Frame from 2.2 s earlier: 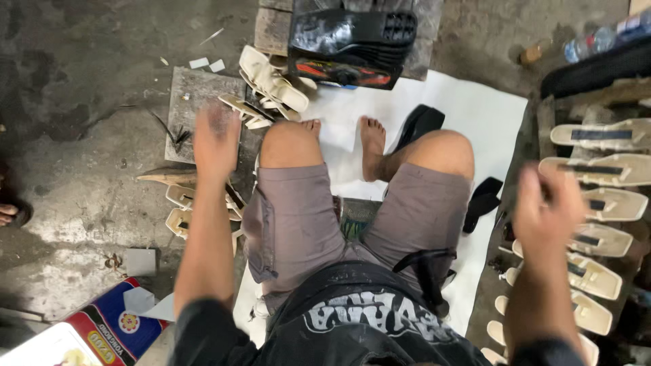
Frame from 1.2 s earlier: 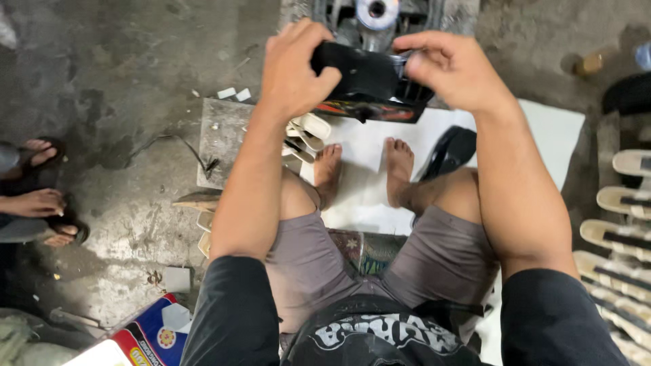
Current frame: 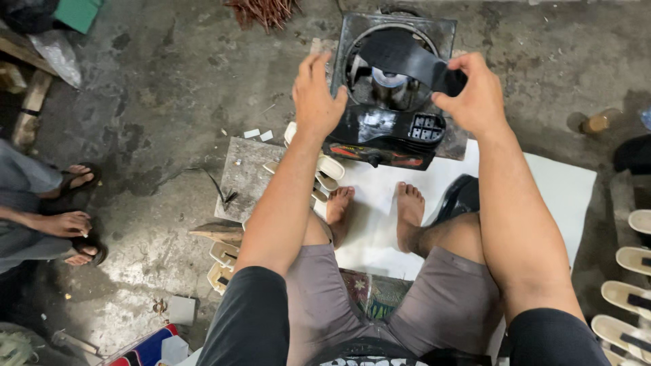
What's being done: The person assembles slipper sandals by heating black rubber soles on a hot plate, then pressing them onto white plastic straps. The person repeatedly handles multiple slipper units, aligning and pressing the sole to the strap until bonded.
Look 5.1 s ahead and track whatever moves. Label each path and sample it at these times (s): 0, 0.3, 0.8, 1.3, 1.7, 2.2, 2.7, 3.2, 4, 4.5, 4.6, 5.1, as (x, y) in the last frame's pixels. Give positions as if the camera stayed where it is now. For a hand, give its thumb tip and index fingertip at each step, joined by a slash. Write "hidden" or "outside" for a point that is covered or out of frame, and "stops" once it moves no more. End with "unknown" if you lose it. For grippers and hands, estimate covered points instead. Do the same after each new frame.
black rubber sole: (412, 61) (407, 64) (398, 96) (378, 75) (358, 73) (400, 106) (405, 86) (387, 88) (408, 88) (398, 85) (398, 100) (391, 94)
left hand: (344, 89)/(329, 52) (360, 97)/(347, 62) (370, 126)/(360, 102) (359, 109)/(346, 96) (346, 106)/(332, 89) (372, 129)/(369, 95) (368, 119)/(358, 73) (363, 119)/(352, 97) (382, 123)/(373, 73) (367, 100)/(356, 63) (377, 135)/(369, 75) (363, 124)/(354, 91)
right hand: (430, 95)/(452, 64) (426, 93)/(448, 64) (424, 117)/(435, 82) (440, 86)/(444, 66) (486, 72)/(489, 62) (424, 127)/(429, 79) (425, 108)/(441, 66) (426, 112)/(448, 59) (422, 115)/(442, 74) (418, 108)/(434, 68) (420, 116)/(425, 74) (413, 117)/(432, 59)

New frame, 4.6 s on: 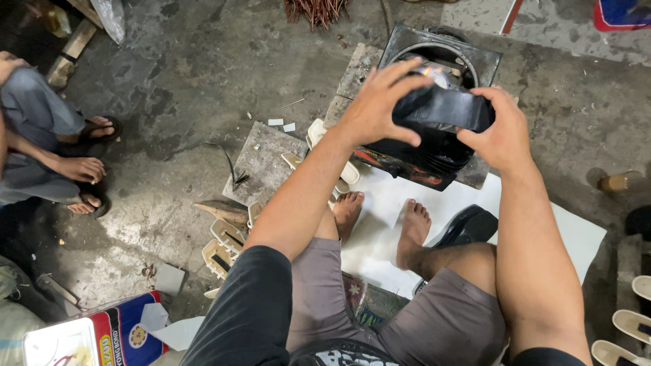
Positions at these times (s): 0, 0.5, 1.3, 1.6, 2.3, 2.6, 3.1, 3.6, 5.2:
black rubber sole: (442, 108) (437, 101) (453, 113) (452, 113) (508, 235) (445, 313) (436, 286) (435, 288) (451, 295)
left hand: (418, 135)/(424, 77) (403, 125)/(402, 92) (412, 120)/(412, 117) (406, 103)/(405, 96) (360, 141)/(362, 137) (282, 212)/(276, 212) (276, 238)/(267, 230) (268, 239)/(267, 230) (436, 180)/(448, 149)
right hand: (460, 128)/(475, 88) (453, 127)/(485, 75) (475, 113)/(505, 104) (503, 103)/(504, 112) (595, 244)/(583, 249) (507, 313)/(497, 314) (509, 285)/(508, 282) (504, 277)/(508, 275) unknown

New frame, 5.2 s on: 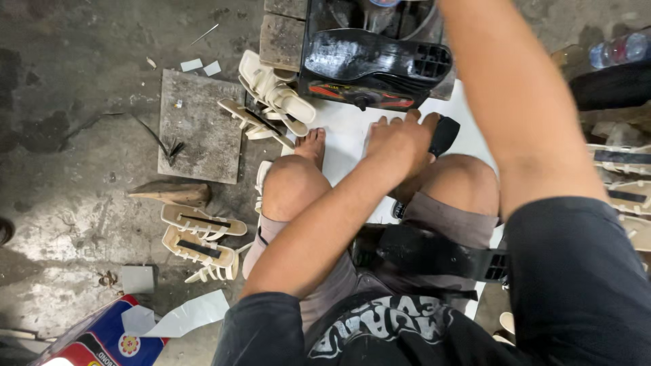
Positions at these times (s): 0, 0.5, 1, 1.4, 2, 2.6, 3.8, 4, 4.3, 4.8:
black rubber sole: (444, 256) (444, 256) (444, 256) (444, 256) (444, 256) (444, 256) (478, 286) (450, 308) (457, 307) (455, 304)
cream strappy sandal: hidden hidden outside outside outside outside outside outside (596, 337) (581, 331)
left hand: (426, 159)/(433, 115) (427, 156)/(428, 111) (433, 147)/(427, 89) (445, 245)/(449, 189) (428, 245)/(408, 220) (413, 245)/(400, 208) (453, 262)/(450, 228) (467, 279)/(473, 238) (477, 291)/(483, 245) (490, 304)/(487, 250)

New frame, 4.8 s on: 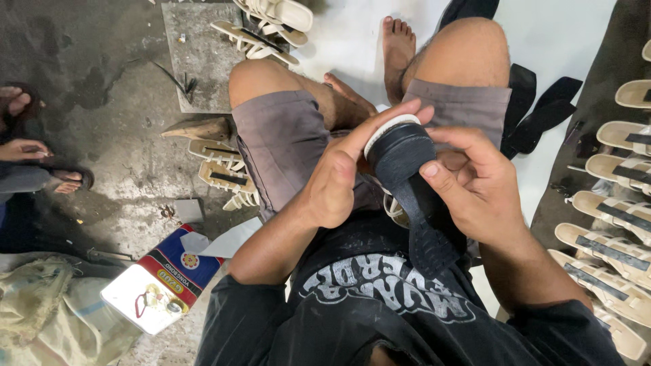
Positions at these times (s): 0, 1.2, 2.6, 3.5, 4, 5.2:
black rubber sole: (415, 193) (386, 138) (437, 172) (435, 187) (440, 186) (376, 163)
cream strappy sandal: (389, 171) (392, 101) (419, 146) (421, 153) (436, 153) (357, 188)
left hand: (344, 169)/(408, 107) (296, 112)/(297, 71) (415, 184)/(395, 170) (425, 170)/(427, 130) (419, 171)/(422, 147) (312, 119)/(292, 81)
right hand: (427, 169)/(428, 139) (462, 196)/(459, 177) (487, 115)/(489, 112) (448, 164)/(465, 143) (455, 165)/(474, 145) (436, 198)/(447, 149)

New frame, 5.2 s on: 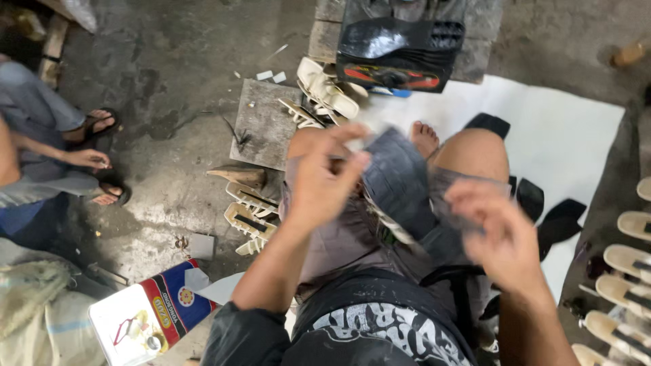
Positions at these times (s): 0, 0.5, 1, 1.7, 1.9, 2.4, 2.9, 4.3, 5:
black rubber sole: (409, 198) (408, 197) (395, 195) (416, 209) (419, 206) (508, 247) (416, 262) hidden hidden
cream strappy sandal: (389, 219) (402, 214) (385, 206) (403, 219) (405, 221) (488, 256) (413, 289) (426, 150) (408, 172)
left hand: (368, 158)/(361, 130) (373, 195)/(367, 179) (433, 216)/(424, 209) (436, 227)/(419, 209) (436, 225)/(428, 197) (502, 287)/(522, 252) (409, 287)/(405, 251) (348, 178)/(353, 161) (404, 209)/(388, 174)
right hand: (453, 245)/(466, 204) (445, 220)/(451, 197) (444, 220)/(449, 202) (463, 226)/(461, 202) (472, 219)/(468, 198) (604, 290)/(607, 257) (440, 289)/(446, 256) (427, 240)/(431, 224) (417, 205)/(416, 201)

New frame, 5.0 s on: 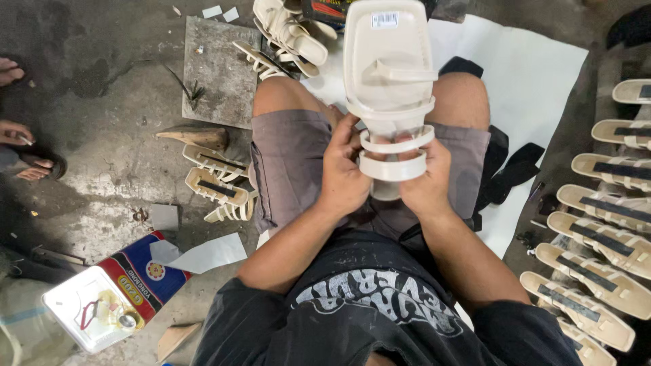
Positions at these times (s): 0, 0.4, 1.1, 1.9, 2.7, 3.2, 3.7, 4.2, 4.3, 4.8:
black rubber sole: hidden hidden hidden (425, 203) (413, 209) (413, 201) (419, 200) (427, 194) (427, 197) (429, 200)
cream strappy sandal: (389, 102) (372, 142) (369, 153) (407, 197) (397, 203) (397, 192) (403, 197) (410, 194) stops
black-handled pliers: hidden hidden hidden (504, 258) (459, 251) (456, 236) (463, 236) (472, 242) (471, 243) (476, 248)
left hand: (385, 145)/(364, 106) (346, 117)/(362, 107) (341, 114)/(322, 77) (406, 244)/(412, 155) (394, 245)/(396, 162) (397, 235)/(404, 155) (403, 223)/(416, 166) (399, 230)/(420, 179) (407, 231)/(424, 177) (405, 232)/(420, 144)
right hand: (399, 139)/(396, 136) (389, 162)/(382, 163) (395, 179)/(390, 176) (468, 243)/(476, 229) (421, 250)/(425, 241) (418, 238)/(420, 227) (430, 235)/(433, 224) (436, 241)/(439, 231) (435, 242)/(437, 230) (441, 246)/(443, 234)

